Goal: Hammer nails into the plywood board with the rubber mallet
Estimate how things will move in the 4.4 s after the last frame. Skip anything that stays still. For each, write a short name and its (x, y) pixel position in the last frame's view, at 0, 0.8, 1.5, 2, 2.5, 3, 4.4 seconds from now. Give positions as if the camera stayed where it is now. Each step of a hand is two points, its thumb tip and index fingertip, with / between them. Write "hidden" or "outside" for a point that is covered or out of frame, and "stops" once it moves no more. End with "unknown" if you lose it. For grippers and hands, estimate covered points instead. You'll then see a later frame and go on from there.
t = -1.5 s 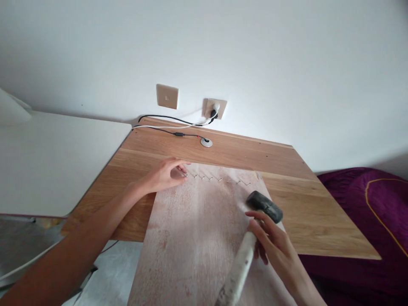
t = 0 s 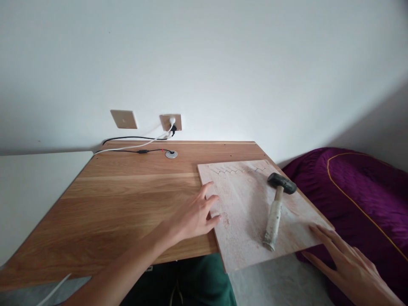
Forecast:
plywood board: (255, 204) (261, 202) (258, 200) (259, 201) (259, 201) (259, 203) (235, 211)
left hand: (220, 218)/(219, 204) (196, 191)/(198, 181) (190, 183)/(191, 178) (186, 170)/(192, 173) (193, 149)/(204, 155) (197, 147)/(207, 155) (179, 155)/(184, 160)

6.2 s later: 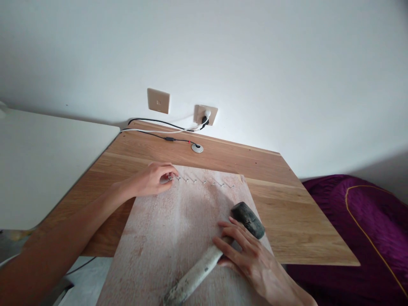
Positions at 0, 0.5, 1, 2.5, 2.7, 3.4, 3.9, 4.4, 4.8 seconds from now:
small metal nail: (171, 177) (171, 177) (170, 177) (169, 178) (169, 177) (169, 174) (181, 196) (169, 213) (169, 213)
small metal nail: (194, 182) (194, 182) (194, 180) (197, 192) stops
left hand: (172, 180)/(178, 179) (170, 179)/(171, 179) (167, 179)/(170, 178) (167, 180)/(167, 180) (168, 178)/(167, 179) (170, 175)/(167, 176) (181, 196)/(181, 199) (180, 189)/(182, 192) (176, 178)/(180, 179)
right hand: (221, 261)/(213, 241) (218, 222)/(212, 219) (195, 180)/(197, 182) (198, 195)/(197, 195) (203, 188)/(201, 190) (207, 182)/(206, 185) (207, 182)/(203, 184) stops

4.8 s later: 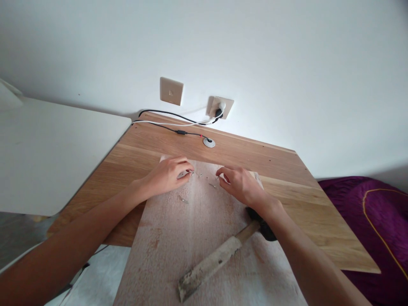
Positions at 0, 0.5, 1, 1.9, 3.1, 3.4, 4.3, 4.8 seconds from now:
small metal nail: (193, 172) (194, 172) (194, 172) (198, 175) (191, 184) stops
small metal nail: hidden hidden hidden hidden (201, 174) (202, 172) (200, 188) (200, 188)
small metal nail: (217, 175) (214, 206) (210, 206) stops
small metal nail: hidden hidden (231, 180) (228, 185) (222, 207) stops
left hand: (190, 172)/(193, 173) (190, 171)/(194, 174) (194, 172)/(190, 174) (199, 175)/(194, 177) (201, 175)/(199, 177) (202, 173)/(197, 174) (194, 170)/(193, 175) (192, 169)/(191, 173)
right hand: (223, 177)/(216, 177) (217, 207)/(219, 216) (232, 181)/(233, 180) (230, 187)/(227, 189) (239, 180)/(239, 184) (242, 182)/(239, 182) (246, 180)/(252, 191) (244, 184)/(243, 188)

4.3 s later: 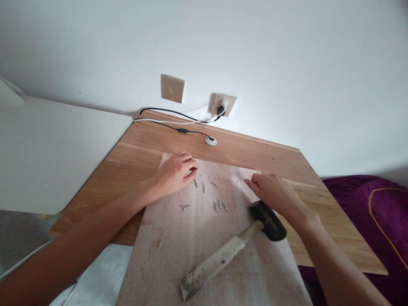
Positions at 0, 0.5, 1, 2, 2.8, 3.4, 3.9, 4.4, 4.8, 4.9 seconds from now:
plywood board: (210, 230) (210, 230) (210, 230) (197, 224) (148, 208) (155, 205) (155, 205) stops
left hand: (196, 169)/(195, 174) (194, 167)/(193, 171) (189, 165)/(195, 166) (150, 209)/(156, 196) (23, 218)/(22, 215) (82, 184)/(82, 177) (84, 184)/(84, 177) (80, 189)/(82, 181) stops
right hand: (249, 179)/(255, 190) (247, 183)/(246, 187) (207, 212)/(211, 216) (295, 231)/(272, 220) (240, 208)/(232, 209) (227, 209)/(228, 205) (225, 209)/(225, 206) (224, 209)/(224, 206) (227, 208)/(227, 207) (227, 209)/(227, 207)

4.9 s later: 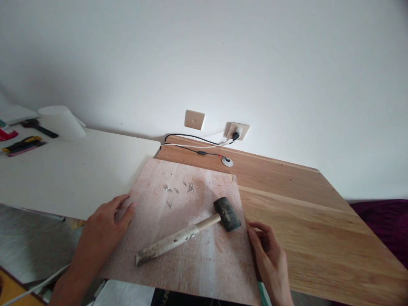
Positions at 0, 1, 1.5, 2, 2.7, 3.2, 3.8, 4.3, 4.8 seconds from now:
rubber mallet: (203, 224) (203, 224) (203, 224) (203, 224) (320, 284) (395, 292) outside (321, 250) (319, 253)
plywood board: (185, 222) (233, 252) (235, 252) stops
small metal nail: (225, 204) (225, 204) (225, 204) (225, 206) (237, 190) (262, 191) (266, 203) (265, 205) (263, 208)
left hand: (131, 204)/(129, 199) (182, 235)/(177, 227) unknown
right hand: (250, 229)/(250, 227) (322, 264)/(321, 259) (351, 285)/(350, 281) (308, 299)/(282, 263) (328, 294)/(312, 284) outside/(353, 286) (379, 269)/(373, 288) (312, 254)/(314, 269) (312, 255)/(307, 266)

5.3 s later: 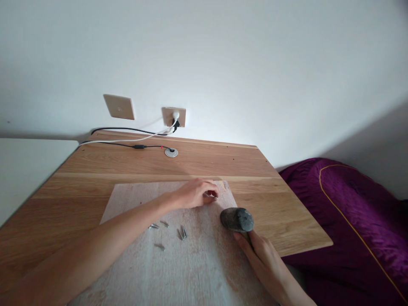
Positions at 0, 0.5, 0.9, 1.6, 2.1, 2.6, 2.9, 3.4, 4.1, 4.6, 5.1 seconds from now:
rubber mallet: (242, 228) (242, 227) (242, 224) (239, 220) (240, 220) (240, 220) (246, 202) (243, 197) (233, 200) (240, 201) (236, 205)
right hand: (236, 232)/(238, 245) (237, 232)/(236, 243) (236, 231)/(238, 243) (231, 228)/(232, 218) (229, 227)/(233, 221) (229, 226)/(234, 222) (233, 207)/(237, 203) (229, 202)/(233, 200) (225, 204)/(230, 200) (228, 206)/(232, 203) (225, 211)/(229, 206)

